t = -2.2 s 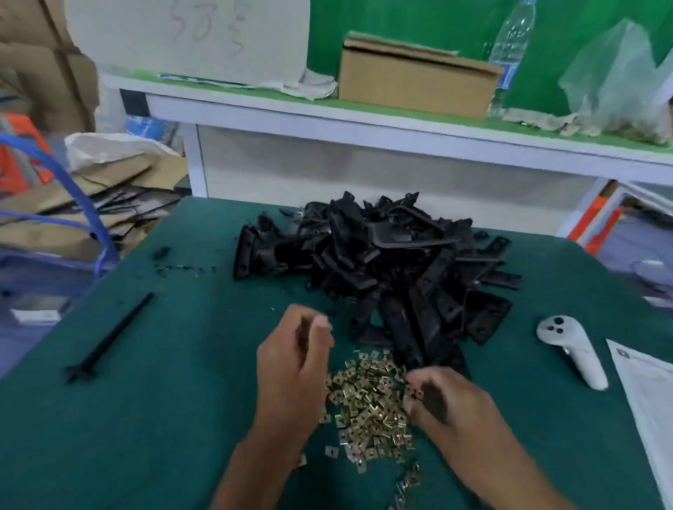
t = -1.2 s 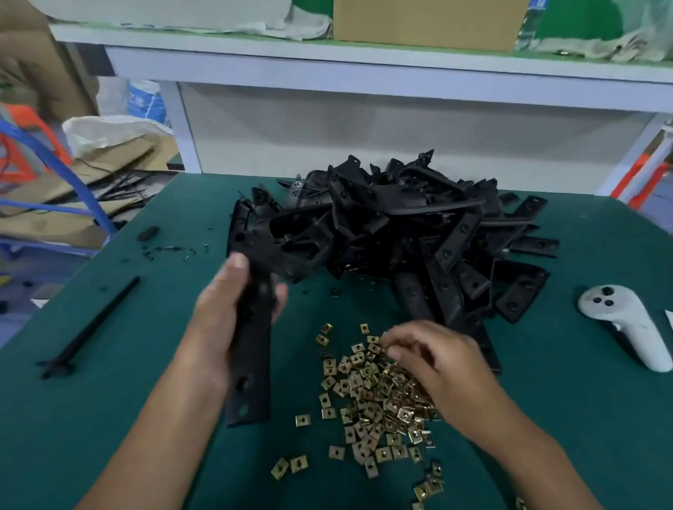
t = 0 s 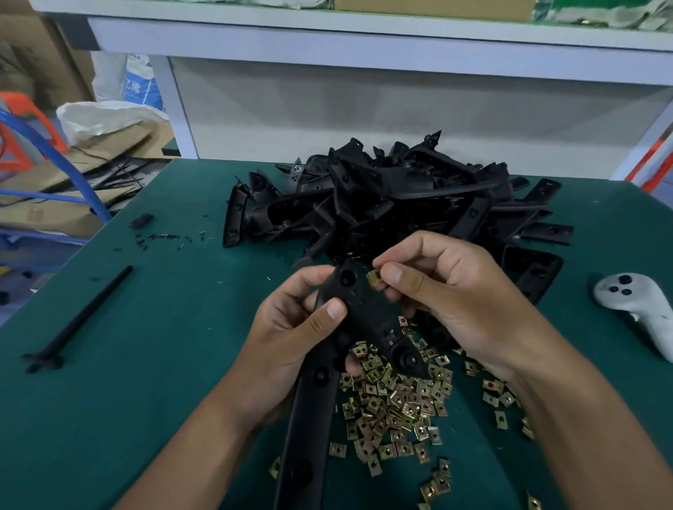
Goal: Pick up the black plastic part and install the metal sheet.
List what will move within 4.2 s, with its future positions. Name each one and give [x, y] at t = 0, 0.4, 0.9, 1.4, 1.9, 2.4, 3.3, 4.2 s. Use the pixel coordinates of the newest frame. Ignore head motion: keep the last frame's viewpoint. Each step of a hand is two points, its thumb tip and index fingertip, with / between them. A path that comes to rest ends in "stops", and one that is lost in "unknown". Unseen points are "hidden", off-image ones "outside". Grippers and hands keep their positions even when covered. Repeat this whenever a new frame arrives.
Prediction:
black L-shaped plastic part: [324, 352] [324, 355] [323, 357] [332, 363] [345, 346] [323, 336] [334, 351] [331, 358]
small brass metal clip: [374, 278] [382, 280] [374, 286] [378, 310] [371, 312] [343, 296] [357, 306] [354, 301]
left hand: [350, 304]/[350, 282] [350, 306]/[353, 284] [351, 307]/[355, 288] [357, 317]/[369, 300] [368, 322]/[363, 312] [334, 313]/[343, 300] [380, 351]/[368, 322] [373, 350]/[357, 317]
right hand: [389, 274]/[375, 271] [393, 275]/[384, 273] [378, 281]/[373, 282] [384, 305]/[383, 299] [365, 304]/[397, 284] [371, 373]/[381, 368] [413, 322]/[400, 308] [401, 331]/[392, 315]

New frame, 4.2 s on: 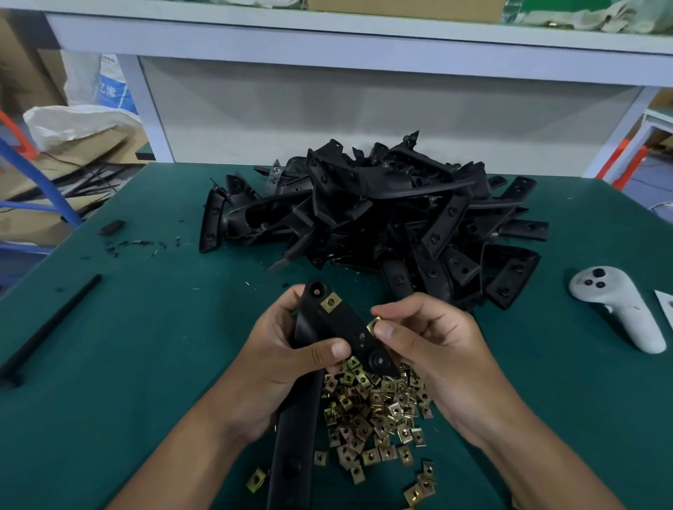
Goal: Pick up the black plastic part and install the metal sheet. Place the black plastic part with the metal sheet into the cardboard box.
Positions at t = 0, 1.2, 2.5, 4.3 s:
black L-shaped plastic part: [308, 363] [363, 361] hidden hidden
small brass metal clip: [331, 303] [374, 284] hidden hidden
small brass metal clip: [374, 326] [412, 307] hidden hidden
left hand: [351, 352]/[336, 319] [359, 305]/[376, 303] [469, 300]/[465, 292] unknown
right hand: [379, 331]/[369, 315] [420, 325]/[410, 290] [532, 490]/[539, 473] unknown

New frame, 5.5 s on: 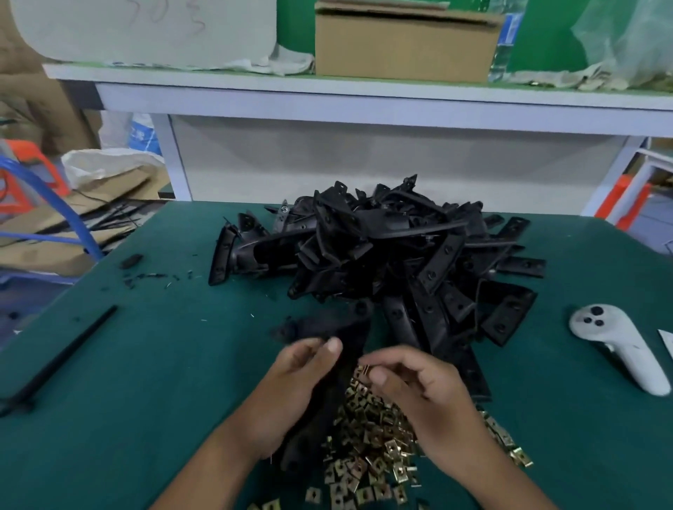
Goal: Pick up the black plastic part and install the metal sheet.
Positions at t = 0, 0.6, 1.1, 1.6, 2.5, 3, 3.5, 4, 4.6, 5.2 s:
black L-shaped plastic part: [333, 373] [334, 387] [360, 401] [369, 446] [365, 449] [365, 442] [357, 434] [313, 354] [339, 434] [335, 435]
small brass metal clip: [366, 372] [398, 349] [424, 328] [383, 373] [374, 379] [375, 373] [367, 373] [273, 314] [329, 378] [325, 374]
left hand: [340, 343]/[351, 360] [337, 338]/[366, 384] [361, 365]/[339, 416] [390, 405]/[384, 416] [383, 410]/[379, 424] [389, 404]/[372, 427] [380, 381]/[380, 394] [310, 332]/[309, 360] [357, 396]/[377, 408] [359, 396]/[375, 395]
right hand: [371, 370]/[357, 360] [391, 359]/[395, 337] [423, 331]/[420, 309] [384, 372]/[377, 355] [380, 380]/[380, 375] [381, 378]/[374, 369] [389, 358]/[366, 357] [364, 411]/[358, 396] [397, 362]/[384, 338] [397, 381]/[375, 342]

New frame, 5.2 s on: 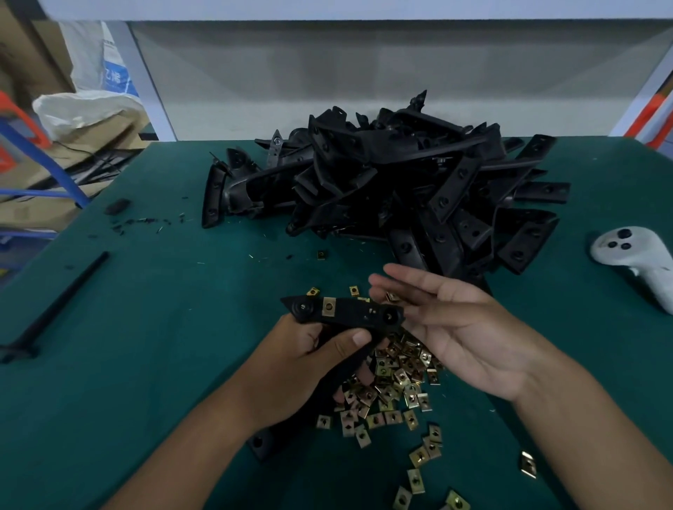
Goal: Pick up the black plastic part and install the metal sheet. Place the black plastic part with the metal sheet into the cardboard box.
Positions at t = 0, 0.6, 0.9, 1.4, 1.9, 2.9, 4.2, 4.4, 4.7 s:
black L-shaped plastic part: [342, 365] [345, 370] [346, 372] [346, 376] [347, 376] [333, 353] outside hidden outside
small brass metal clip: [329, 306] [332, 309] [335, 312] [342, 318] [342, 318] [327, 304] outside outside hidden
small brass metal clip: [397, 294] [395, 294] [393, 301] [380, 309] [380, 311] [370, 312] outside hidden hidden
left hand: [366, 326]/[384, 325] [373, 331]/[391, 333] [371, 334]/[386, 343] [371, 339]/[382, 347] [372, 341]/[387, 344] [360, 325]/[372, 324] outside unknown
right hand: [407, 311]/[383, 273] [405, 292]/[393, 283] [390, 295]/[384, 285] [388, 309]/[376, 298] [387, 309]/[375, 299] [375, 321]/[361, 296] outside unknown

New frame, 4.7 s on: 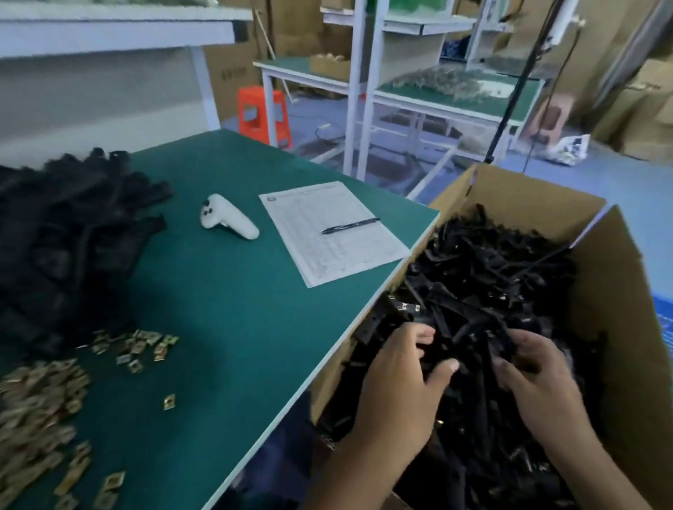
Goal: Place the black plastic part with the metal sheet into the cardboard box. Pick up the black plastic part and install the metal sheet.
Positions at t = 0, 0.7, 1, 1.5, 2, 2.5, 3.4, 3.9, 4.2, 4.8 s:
left hand: [455, 356]/[440, 331] outside outside outside outside outside outside outside outside outside
right hand: [492, 357]/[500, 335] outside outside outside outside outside outside outside outside outside

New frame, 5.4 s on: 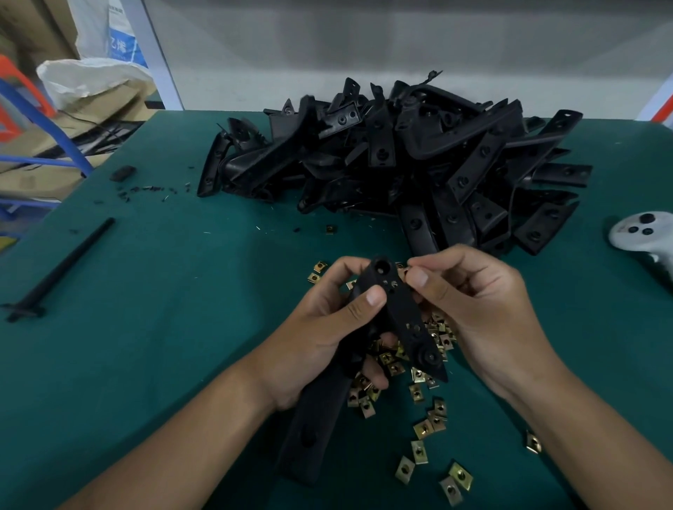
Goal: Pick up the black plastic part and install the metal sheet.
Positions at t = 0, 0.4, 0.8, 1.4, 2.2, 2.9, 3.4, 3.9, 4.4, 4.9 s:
black L-shaped plastic part: [345, 354] [344, 356] [338, 346] [323, 324] [316, 306] [327, 318] [331, 322] [330, 321] [335, 326] [340, 332]
small brass metal clip: [404, 274] [402, 280] [377, 274] [354, 259] [325, 233] [343, 248] [348, 252] [346, 251] [357, 258] [366, 264]
small brass metal clip: hidden hidden hidden hidden hidden [417, 269] [421, 274] [419, 265] [409, 272] [413, 288]
left hand: [385, 294]/[387, 283] [383, 295]/[386, 284] [371, 283]/[383, 281] [350, 266]/[357, 247] [320, 235]/[355, 242] [387, 305]/[372, 257] [385, 311]/[377, 266] [384, 304]/[375, 261] [389, 312]/[377, 274] [391, 309]/[377, 278]
right hand: [414, 276]/[410, 266] [414, 283]/[405, 273] [410, 289]/[382, 262] [395, 309]/[384, 307] [391, 321]/[383, 300] [428, 269]/[408, 255] [427, 277]/[412, 261] [425, 272]/[410, 253] [418, 271]/[395, 278] [412, 268]/[408, 301]

